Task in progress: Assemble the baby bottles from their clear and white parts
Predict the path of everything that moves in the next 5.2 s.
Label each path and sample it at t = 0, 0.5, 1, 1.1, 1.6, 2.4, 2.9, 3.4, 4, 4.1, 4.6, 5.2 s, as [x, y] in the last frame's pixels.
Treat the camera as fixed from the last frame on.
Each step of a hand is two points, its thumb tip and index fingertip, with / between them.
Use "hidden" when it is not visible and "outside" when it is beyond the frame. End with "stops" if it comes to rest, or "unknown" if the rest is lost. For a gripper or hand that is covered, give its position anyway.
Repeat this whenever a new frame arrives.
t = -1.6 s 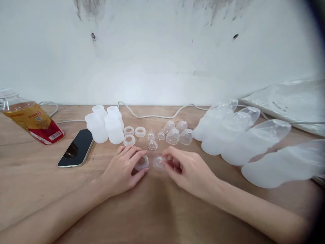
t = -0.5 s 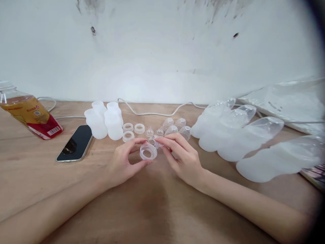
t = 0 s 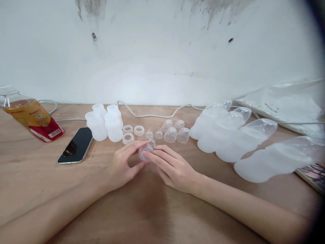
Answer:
translucent screw ring: [145, 153] [148, 156] [149, 165] [149, 159] [150, 165] [148, 169] [148, 164] [150, 162] [150, 167] [150, 164] [148, 165] [150, 161]
clear silicone nipple: [148, 150] [150, 154] [149, 161] [149, 157] [150, 163] [148, 158] [148, 156] [150, 155] [150, 165] [150, 162] [148, 157] [151, 155]
left hand: [147, 159]/[149, 143] [147, 161]/[153, 150] [147, 157]/[146, 160] [148, 155]/[146, 158] [146, 162]/[146, 165] [142, 168]/[146, 168] [143, 165]/[145, 163] [145, 162]/[147, 161] [147, 163]/[146, 165] [147, 162]/[146, 163] [145, 169]/[144, 165] [151, 166]/[149, 161]
right hand: [157, 162]/[143, 156] [152, 150]/[145, 150] [149, 158]/[147, 165] [151, 157]/[146, 158] [154, 162]/[149, 163] [158, 170]/[153, 167] [155, 167]/[153, 162] [152, 164]/[154, 162] [153, 163]/[153, 165] [152, 162]/[153, 163] [154, 170]/[151, 164] [151, 164]/[149, 157]

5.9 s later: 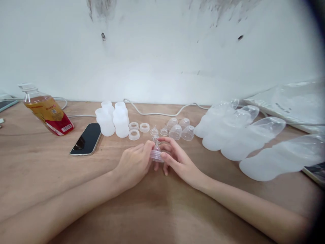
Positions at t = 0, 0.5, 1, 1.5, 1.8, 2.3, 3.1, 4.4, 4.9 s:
translucent screw ring: [156, 156] [153, 155] [155, 152] [166, 146] [167, 145] [170, 141] [166, 153] [164, 153] [164, 157]
clear silicone nipple: [157, 147] [160, 151] [161, 147] [172, 143] [172, 144] [178, 140] [174, 151] [173, 152] [173, 157]
white bottle body: [121, 123] [121, 122] [122, 126] [146, 146] [145, 145] [145, 146] [139, 159] [145, 157] [146, 158]
left hand: [151, 154]/[152, 154] [125, 123]/[114, 103] [128, 128]/[120, 112] [149, 155]/[146, 142] [150, 154]/[147, 140] [149, 153]/[148, 143] [148, 152]/[148, 163] [148, 164]/[153, 147] [148, 164]/[153, 148]
right hand: [159, 154]/[157, 140] [156, 158]/[155, 149] [159, 155]/[157, 146] [173, 145]/[169, 141] [174, 142]/[170, 141] [175, 146]/[174, 136] [170, 162]/[162, 145] [165, 158]/[161, 144] [161, 165]/[168, 162]

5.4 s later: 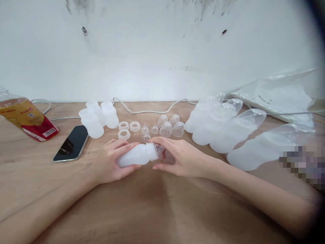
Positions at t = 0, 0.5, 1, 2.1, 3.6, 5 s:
translucent screw ring: [152, 152] [154, 157] [147, 141] [140, 131] [151, 153] [236, 132]
clear silicone nipple: [160, 151] [162, 157] [157, 137] [146, 124] [160, 151] [245, 124]
white bottle body: [133, 156] [134, 159] [130, 149] [127, 144] [134, 162] [220, 146]
clear dome cap: [178, 129] [178, 129] [179, 132] [159, 134] [163, 149] [246, 126]
left hand: [139, 164]/[141, 145] [138, 164]/[142, 147] [135, 155]/[133, 138] [132, 147]/[130, 137] [139, 165]/[141, 150] [138, 163]/[148, 150]
right hand: [154, 164]/[151, 148] [154, 169]/[153, 150] [180, 136]/[180, 128] [164, 133]/[158, 130] [158, 163]/[152, 143] [254, 132]/[275, 97]

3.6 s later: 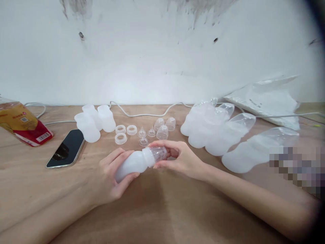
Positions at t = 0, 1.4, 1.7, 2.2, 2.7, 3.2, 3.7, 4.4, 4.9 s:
translucent screw ring: [148, 157] [229, 136] stops
clear silicone nipple: [157, 155] [237, 128] stops
white bottle body: [131, 166] [215, 149] stops
clear dome cap: [159, 154] [238, 130] stops
translucent screw ring: [121, 139] [121, 139] [121, 139] [121, 139] [121, 139] [121, 139] [121, 139] [121, 139] [125, 147]
left hand: [135, 170]/[138, 154] [134, 168]/[144, 155] [134, 169]/[144, 155] [134, 169]/[145, 154] [136, 176]/[148, 160] [133, 187]/[143, 158] unknown
right hand: [154, 167]/[148, 147] [245, 136]/[262, 103] [256, 148]/[254, 123] [246, 145]/[250, 121] [195, 165]/[183, 137] [148, 182]/[140, 157] unknown

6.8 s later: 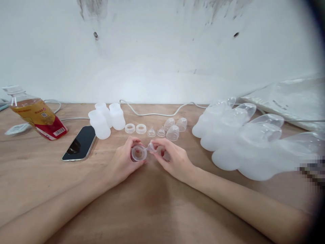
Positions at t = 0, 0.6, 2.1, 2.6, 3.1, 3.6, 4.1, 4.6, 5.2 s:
translucent screw ring: [139, 153] [143, 155] [146, 153] [147, 156] [149, 153] [153, 150] [151, 150] [151, 155] [148, 154]
clear silicone nipple: [151, 148] [143, 155] [146, 146] [147, 149] [149, 152] [152, 149] [150, 149] [150, 153] [148, 152]
left hand: [145, 158]/[141, 143] [148, 160]/[147, 145] [142, 154]/[141, 153] [139, 156]/[141, 156] [152, 154]/[147, 150] [151, 147]/[151, 147] [149, 146]/[149, 148] [150, 149]/[149, 152] [148, 155]/[144, 152]
right hand: [155, 152]/[151, 145] [150, 162]/[143, 158] [154, 157]/[151, 154] [154, 159]/[148, 152] [150, 149]/[145, 147] [153, 147]/[151, 145] [150, 146]/[148, 146] [151, 150]/[150, 151] [148, 153]/[144, 151]

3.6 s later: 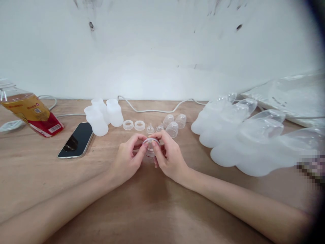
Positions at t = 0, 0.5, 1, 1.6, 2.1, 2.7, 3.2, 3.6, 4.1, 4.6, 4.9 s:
translucent screw ring: [151, 147] [148, 147] [149, 152] [146, 150] [145, 152] [144, 149] [143, 149] [142, 156] [155, 157] stops
clear silicone nipple: [151, 146] [148, 145] [149, 150] [147, 149] [145, 150] [144, 145] [145, 143] [147, 149] [163, 153] stops
white bottle body: [96, 121] [96, 121] [96, 121] [96, 121] [96, 121] [96, 121] [96, 121] [96, 121] [97, 120] [127, 143] [126, 143]
left hand: [149, 143]/[150, 144] [148, 143]/[147, 145] [149, 145]/[148, 149] [147, 152]/[142, 149] [144, 154]/[139, 151] [144, 151]/[143, 149] [136, 150]/[140, 149] [141, 153]/[144, 148] [107, 121]/[88, 111] [133, 151]/[127, 135] [132, 151]/[127, 136]
right hand: [151, 144]/[150, 142] [149, 143]/[147, 142] [150, 147]/[149, 148] [147, 149]/[143, 147] [147, 152]/[139, 150] [149, 152]/[140, 145] [143, 154]/[144, 142] [142, 157]/[142, 139] [159, 159]/[153, 148] [160, 156]/[154, 146] [160, 155]/[153, 146]

